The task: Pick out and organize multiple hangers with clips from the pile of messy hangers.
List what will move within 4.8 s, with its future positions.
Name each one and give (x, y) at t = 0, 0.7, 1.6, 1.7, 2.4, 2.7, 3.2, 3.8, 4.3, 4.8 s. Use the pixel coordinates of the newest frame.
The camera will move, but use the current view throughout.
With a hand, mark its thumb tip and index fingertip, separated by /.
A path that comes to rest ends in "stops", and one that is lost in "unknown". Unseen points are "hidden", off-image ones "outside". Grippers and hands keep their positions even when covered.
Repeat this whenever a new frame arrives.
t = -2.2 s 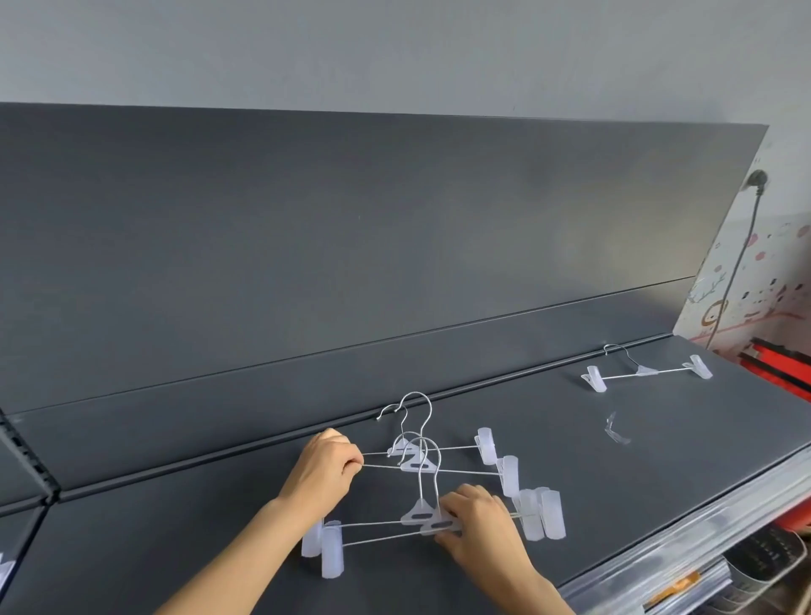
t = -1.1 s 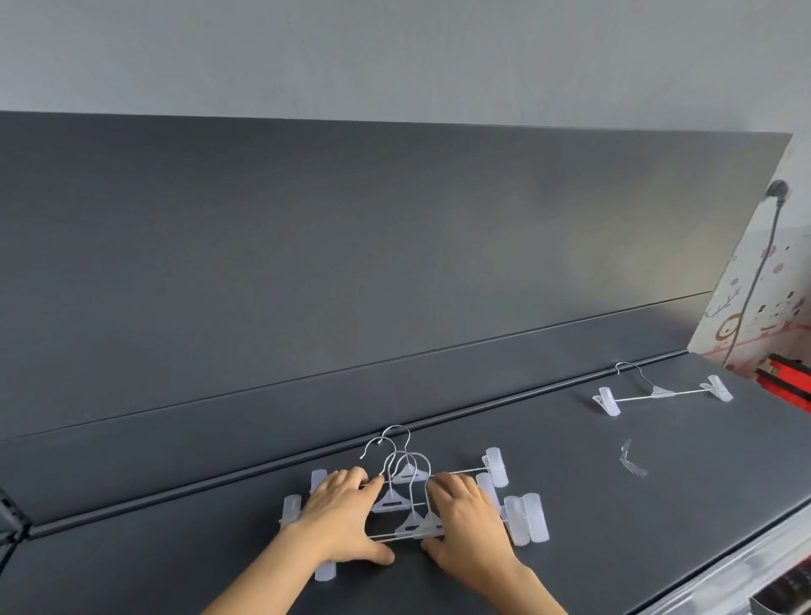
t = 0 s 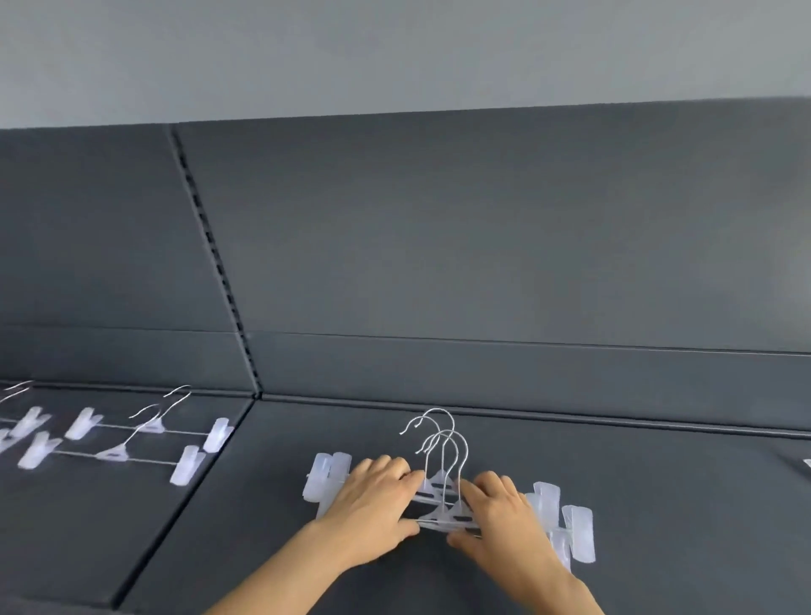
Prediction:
bunch of white clip hangers: (442, 502) outside (71, 481) (77, 482) (68, 490) (40, 486) outside outside outside outside
left hand: (422, 507)/(426, 465) outside (39, 497)/(69, 463) (49, 496)/(80, 462) (49, 494)/(60, 466) (19, 486)/(24, 463) outside outside outside outside
right hand: (441, 521)/(445, 480) outside (47, 505)/(82, 475) (56, 501)/(90, 473) (63, 501)/(83, 483) (38, 497)/(67, 477) outside outside outside outside

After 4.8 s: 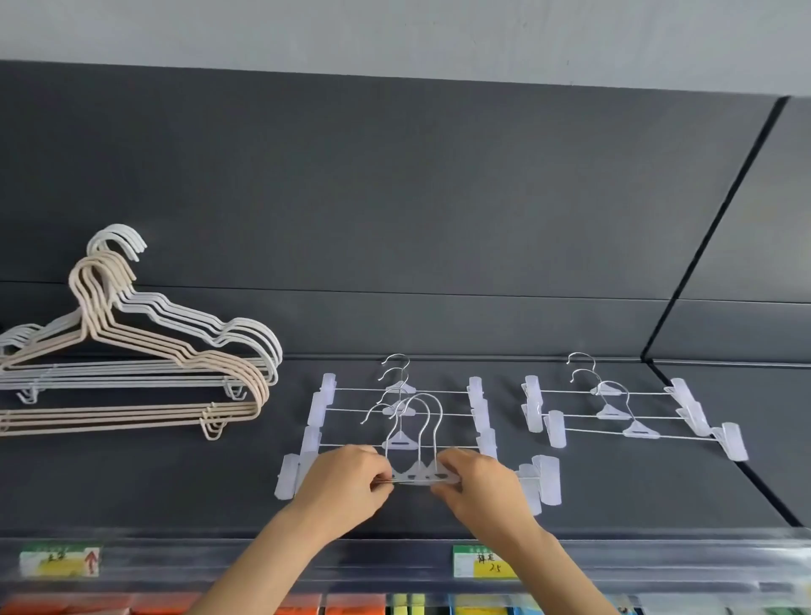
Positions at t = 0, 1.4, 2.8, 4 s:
bunch of white clip hangers: (418, 472) (652, 478) (655, 480) hidden
left hand: (396, 468)/(397, 468) (644, 470)/(632, 469) (762, 455)/(740, 442) outside
right hand: (433, 472)/(444, 466) (680, 480)/(673, 466) outside/(802, 465) outside

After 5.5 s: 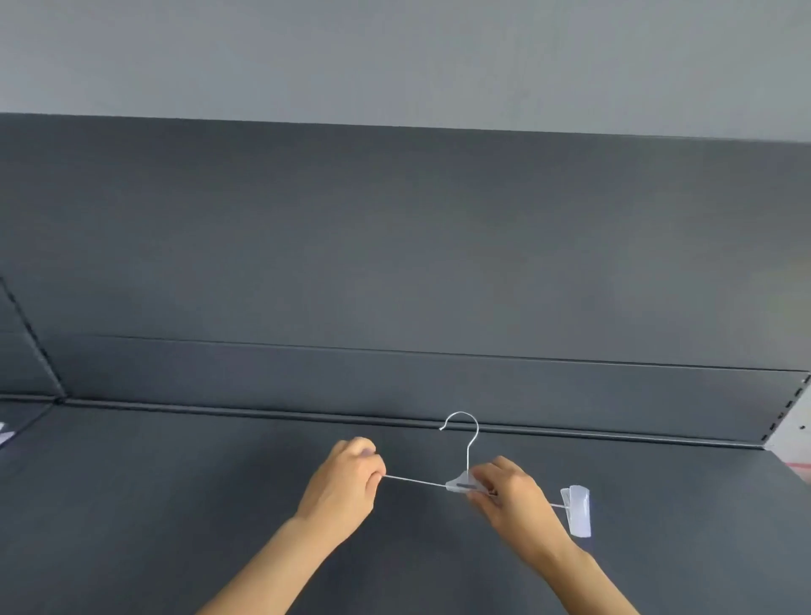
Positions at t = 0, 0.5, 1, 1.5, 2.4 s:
single white clip hanger: (466, 483) (58, 580) outside outside outside
left hand: (375, 458)/(380, 468) outside outside outside outside
right hand: (468, 480)/(463, 479) (15, 595)/(23, 595) outside outside outside

